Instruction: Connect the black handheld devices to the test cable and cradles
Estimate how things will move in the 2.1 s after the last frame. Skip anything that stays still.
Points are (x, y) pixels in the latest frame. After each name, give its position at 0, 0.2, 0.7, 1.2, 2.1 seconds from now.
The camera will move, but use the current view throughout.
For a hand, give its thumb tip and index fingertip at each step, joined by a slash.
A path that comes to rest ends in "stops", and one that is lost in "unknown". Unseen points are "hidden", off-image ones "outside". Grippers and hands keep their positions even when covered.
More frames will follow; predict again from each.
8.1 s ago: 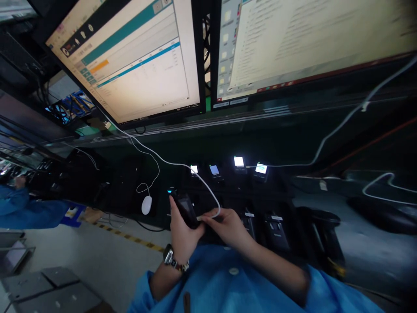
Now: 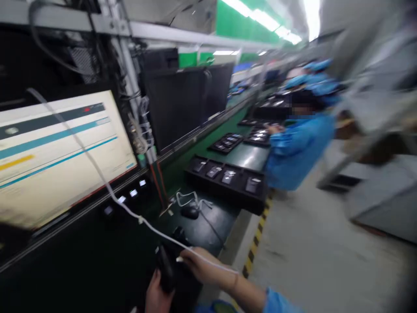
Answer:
black handheld device: (166, 268) (138, 301) outside outside outside
white test cable with tag: (140, 219) (126, 254) (109, 256) (121, 249) (151, 227)
left hand: (165, 264)/(167, 262) (130, 300)/(147, 283) outside outside outside
right hand: (185, 262)/(180, 267) (165, 294)/(158, 303) outside outside outside

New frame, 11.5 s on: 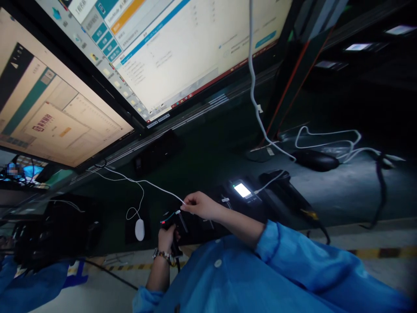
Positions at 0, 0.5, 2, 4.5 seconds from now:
black handheld device: (182, 223) (182, 223) (165, 241) (170, 208)
black barcode scanner with blue light: (168, 222) (150, 220) (151, 216) (151, 216)
black barcode scanner with yellow cord end: (281, 186) (281, 186) (281, 186) (279, 174)
left hand: (175, 224)/(177, 228) (155, 224)/(155, 221) (162, 242)/(171, 234) (237, 211)/(230, 207)
right hand: (176, 207)/(185, 210) (177, 214)/(185, 218) (165, 231)/(171, 232) (278, 182)/(287, 184)

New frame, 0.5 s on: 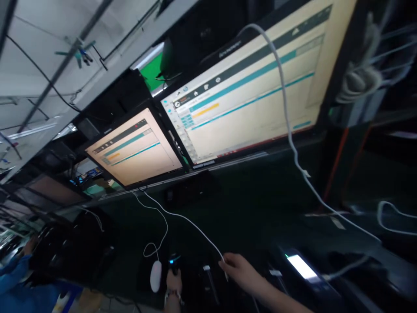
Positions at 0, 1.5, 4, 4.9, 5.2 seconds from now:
black handheld device: (210, 283) (198, 290) (202, 254) stops
black handheld device: (278, 282) (278, 282) (285, 283) (265, 272) (264, 287)
black barcode scanner with yellow cord end: (355, 270) (355, 270) (363, 258) (352, 277) (361, 267)
left hand: (179, 269)/(178, 266) (194, 289)/(204, 285) (299, 297)/(285, 287) (276, 284)/(265, 269) (256, 272)/(269, 279)
right hand: (215, 262)/(223, 271) (205, 272)/(208, 279) (367, 273)/(386, 280) (351, 289)/(357, 277) (370, 279)/(392, 288)

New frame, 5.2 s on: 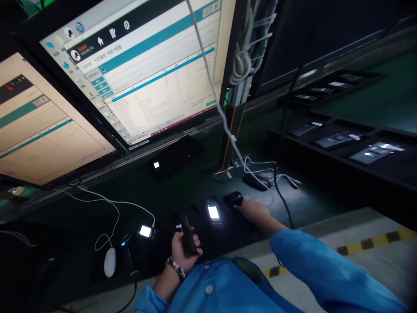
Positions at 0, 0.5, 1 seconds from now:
black handheld device: (189, 237) (187, 247) (185, 247)
white test cable with tag: (233, 139) (218, 144) (219, 142)
left hand: (184, 229)/(192, 230) (183, 243)/(193, 238) (178, 237)/(191, 238)
right hand: (237, 205)/(244, 206) (206, 235)/(201, 239) (200, 247)/(196, 254)

